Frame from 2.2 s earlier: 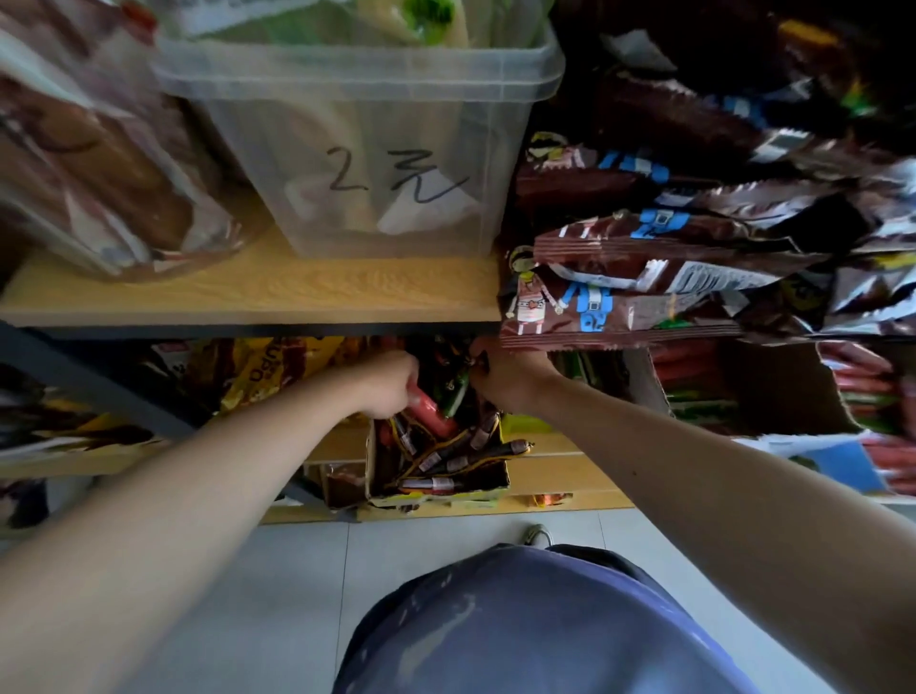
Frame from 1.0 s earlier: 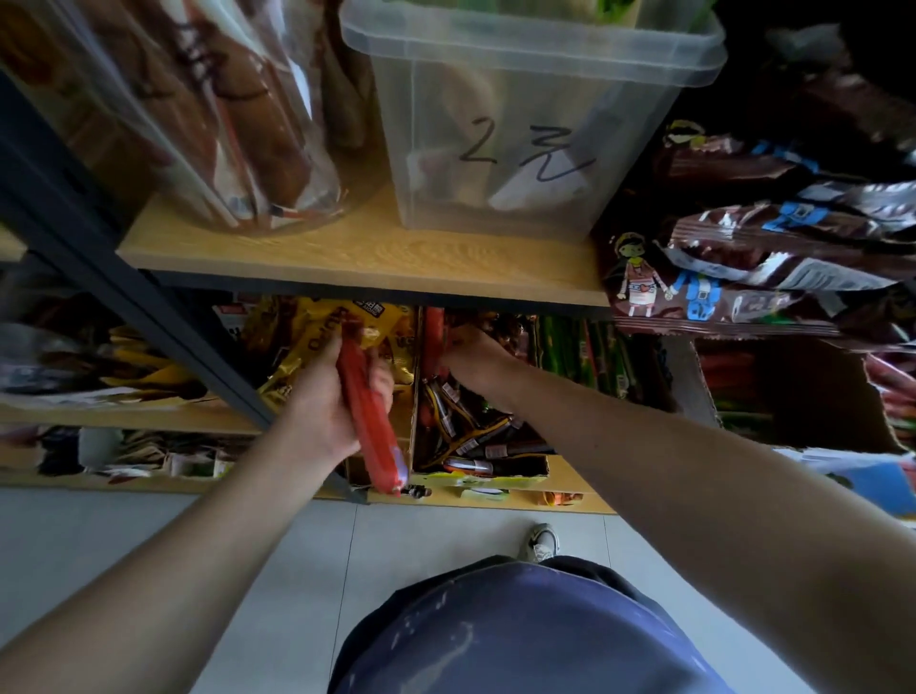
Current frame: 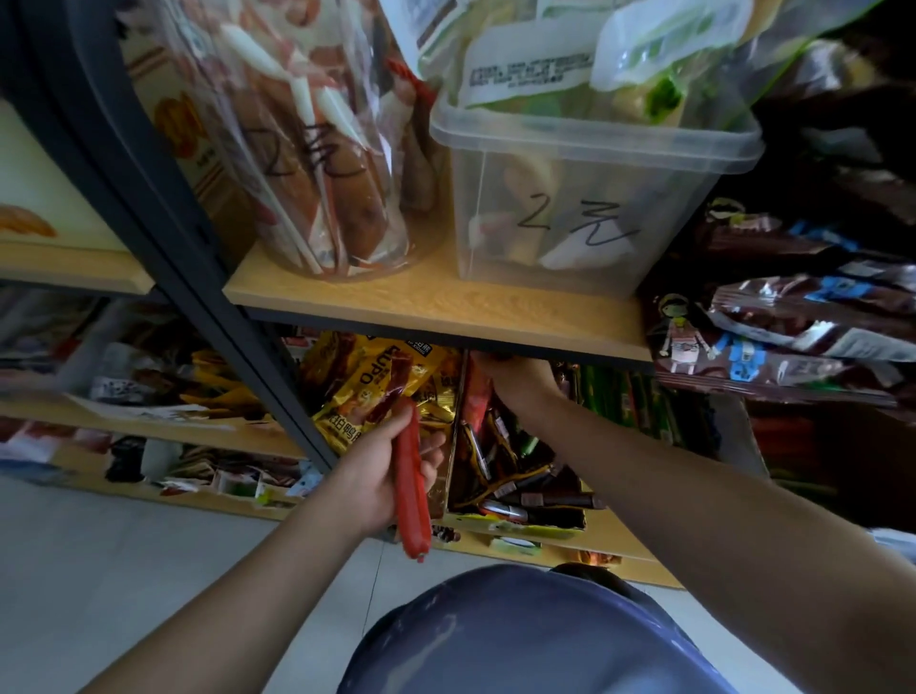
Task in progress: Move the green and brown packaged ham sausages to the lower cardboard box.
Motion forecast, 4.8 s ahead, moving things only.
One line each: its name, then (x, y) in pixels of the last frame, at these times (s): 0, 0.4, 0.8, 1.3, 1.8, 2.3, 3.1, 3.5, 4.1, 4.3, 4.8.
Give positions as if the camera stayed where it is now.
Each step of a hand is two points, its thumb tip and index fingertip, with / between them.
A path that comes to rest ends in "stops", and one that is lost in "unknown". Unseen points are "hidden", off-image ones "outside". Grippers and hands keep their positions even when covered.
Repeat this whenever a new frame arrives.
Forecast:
long red ham sausage: (411, 484) (439, 472) (442, 519) (417, 482) (403, 476) (435, 466) (483, 451) (470, 443) (458, 443) (455, 444) (456, 451)
red ham sausage with yellow print: (477, 393) (497, 422) (439, 480) (387, 462) (369, 452) (413, 444) (481, 432) (459, 425) (439, 424) (435, 427) (434, 438)
bunch of thin red ham sausages: hidden hidden hidden (475, 403) (474, 405) (512, 404) (585, 401) (598, 398) (567, 408) (557, 411) (500, 409)
left hand: (420, 413)/(431, 425) (460, 401)/(460, 416) (470, 479)/(474, 469) (413, 446)/(437, 419) (399, 437)/(421, 413) unknown
right hand: (481, 346)/(480, 348) (478, 351)/(468, 359) (490, 356)/(481, 379) (476, 373)/(472, 380) (470, 371)/(465, 383) unknown

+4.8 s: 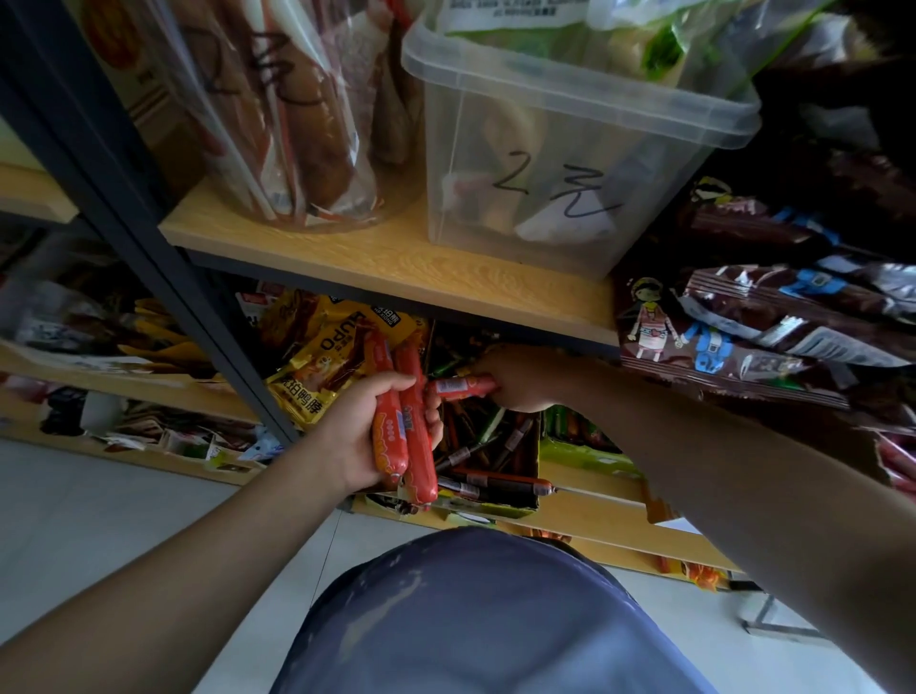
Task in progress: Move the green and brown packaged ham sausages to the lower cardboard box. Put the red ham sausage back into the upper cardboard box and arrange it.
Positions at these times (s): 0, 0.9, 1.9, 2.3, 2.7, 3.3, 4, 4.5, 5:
long red ham sausage: (415, 425) (423, 427) (424, 482) (465, 475) (469, 417) (771, 619) outside (799, 453) (773, 499)
red ham sausage with yellow print: (386, 409) (397, 408) (408, 454) (449, 453) (451, 398) (753, 579) outside (785, 449) (774, 488)
bunch of thin red ham sausages: (465, 386) (519, 356) (589, 374) (670, 466) (686, 483) outside outside outside outside
left hand: (422, 383)/(438, 385) (433, 387)/(441, 388) (446, 452)/(451, 454) (485, 450)/(490, 453) (485, 396)/(487, 395) (836, 641)/(793, 607) outside (827, 482)/(803, 420) (755, 497)/(758, 495)
right hand: (498, 390)/(484, 396) (534, 380)/(534, 386) (616, 349)/(610, 350) (667, 425)/(649, 429) (688, 439)/(666, 452) (912, 548)/(894, 551) outside outside outside

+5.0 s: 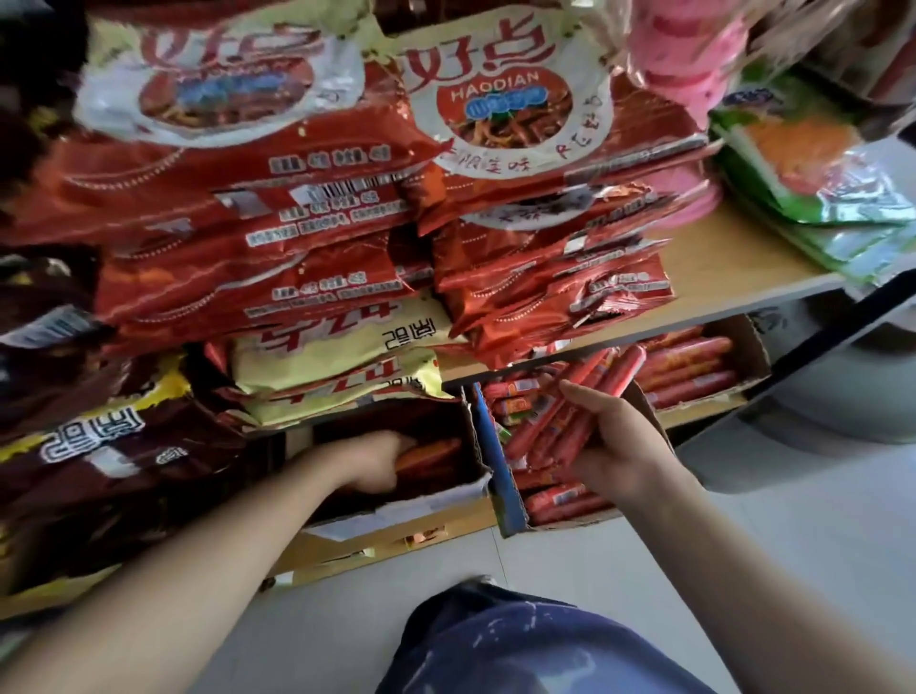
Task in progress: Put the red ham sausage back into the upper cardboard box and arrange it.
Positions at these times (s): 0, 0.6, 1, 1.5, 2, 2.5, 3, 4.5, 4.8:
long red ham sausage: (422, 467) hidden hidden hidden hidden hidden (390, 424) (694, 520) (728, 519)
red ham sausage with yellow print: (421, 455) hidden hidden hidden hidden hidden (365, 434) (649, 536) (681, 533)
bunch of thin red ham sausages: (572, 409) (583, 410) (592, 434) (577, 432) (568, 450) (542, 449) stops
left hand: (391, 479)/(415, 466) (416, 455)/(410, 433) (417, 412)/(412, 403) (392, 409)/(391, 408) (403, 394)/(399, 369) (418, 447)/(408, 392) (416, 377)/(427, 383) (733, 501)/(697, 467) (767, 506)/(732, 474)
right hand: (553, 390)/(537, 382) (570, 402)/(556, 394) (586, 428)/(585, 432) (576, 419)/(571, 422) (608, 427)/(610, 418) (579, 417)/(582, 416) (510, 377)/(507, 381) (726, 441)/(686, 420) (763, 445)/(723, 425)

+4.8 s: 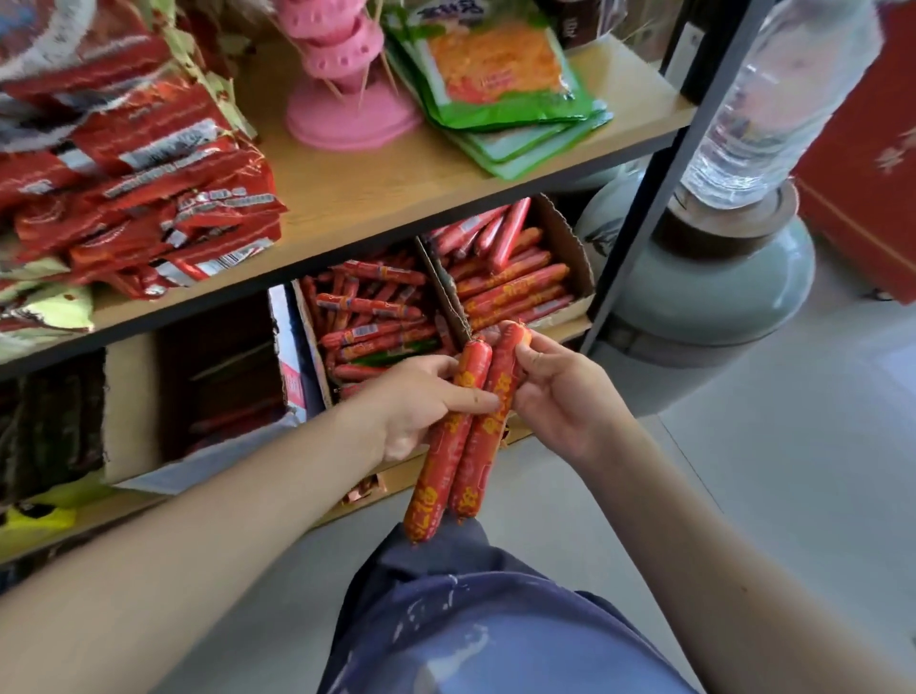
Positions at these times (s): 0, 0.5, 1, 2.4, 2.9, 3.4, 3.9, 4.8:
long red ham sausage: (487, 421) (536, 272) (549, 273) (549, 281) (529, 286) stops
red ham sausage with yellow print: (448, 439) (497, 294) (529, 283) (541, 270) (519, 279) stops
left hand: (500, 403)/(493, 381) (549, 258)/(541, 247) (543, 272)/(538, 259) (564, 292)/(557, 260) (483, 263)/(484, 260) (411, 390)/(405, 359) (389, 367)/(410, 368) (399, 351)/(395, 338)
right hand: (515, 351)/(488, 338) (568, 286)/(555, 289) (611, 277)/(606, 269) (648, 290)/(638, 285) (615, 306)/(606, 302) (505, 336)/(496, 337) (454, 339)/(437, 320) (426, 357)/(424, 373)

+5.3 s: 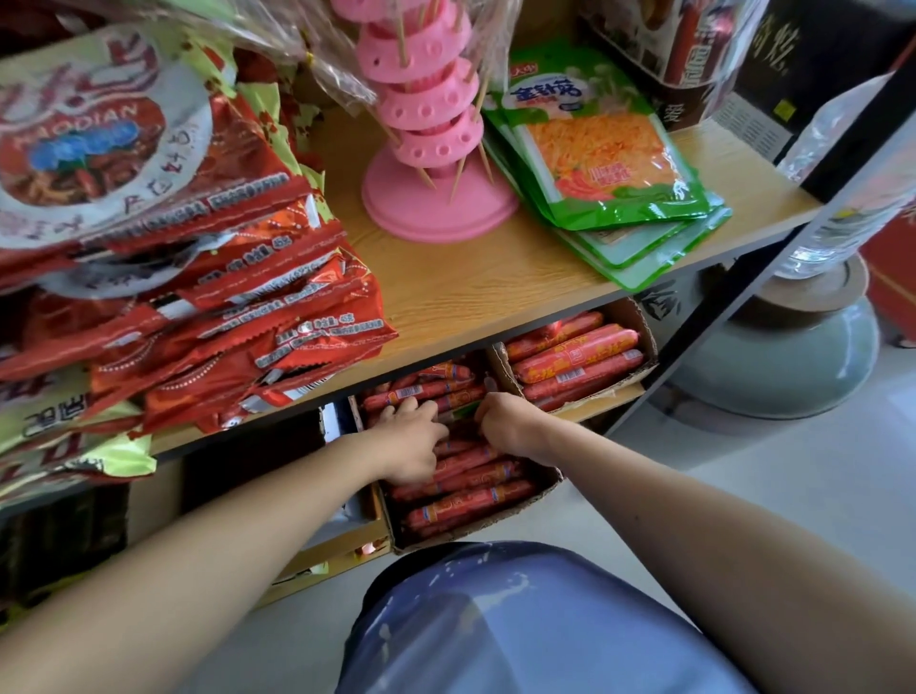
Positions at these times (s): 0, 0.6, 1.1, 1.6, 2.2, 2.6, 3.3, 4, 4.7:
pair of green ham sausages: (458, 415) (458, 415) (458, 415) (465, 413) (481, 402) (538, 407) (531, 414) (524, 420) (517, 417)
green ham sausage: hidden hidden hidden hidden hidden hidden hidden (490, 361) (524, 383)
left hand: (428, 449)/(442, 438) (428, 441)/(433, 451) (438, 416)/(431, 412) (447, 422)/(439, 414) (455, 419)/(454, 411) (495, 403)/(503, 412) (395, 447)/(434, 442) (449, 375)/(468, 375) (503, 396)/(511, 394)

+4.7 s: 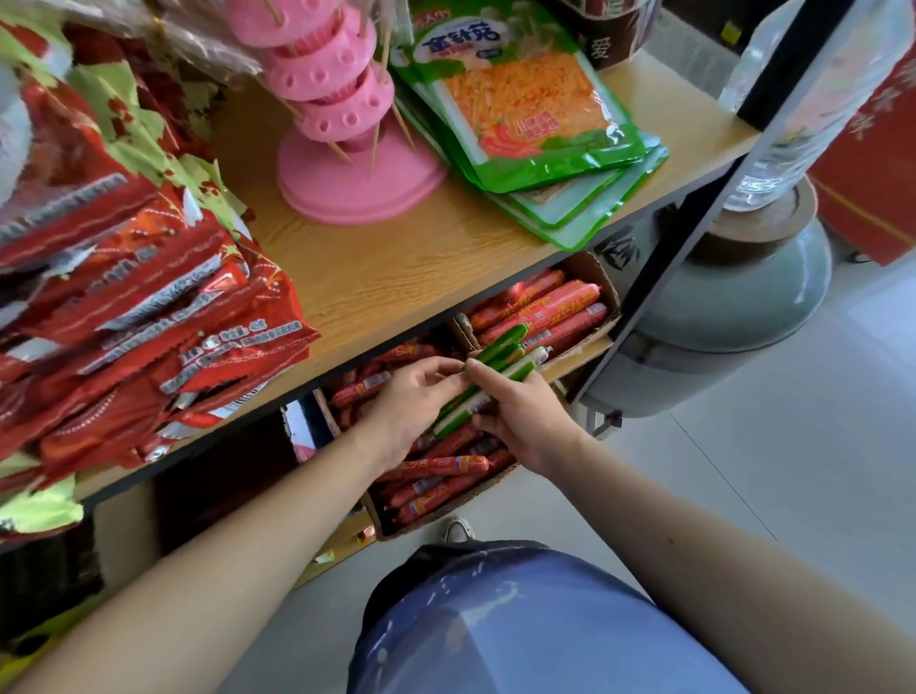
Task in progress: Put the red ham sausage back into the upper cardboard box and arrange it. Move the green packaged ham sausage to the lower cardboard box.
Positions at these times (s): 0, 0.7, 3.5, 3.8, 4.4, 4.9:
pair of green ham sausages: (484, 391) (484, 403) outside outside outside (22, 626)
green ham sausage: (487, 355) (484, 367) outside outside outside outside
green ham sausage: hidden hidden (170, 499) (170, 499) (189, 503) (22, 600)
left hand: (467, 371)/(476, 368) (452, 405)/(459, 396) outside outside outside outside/(25, 590)

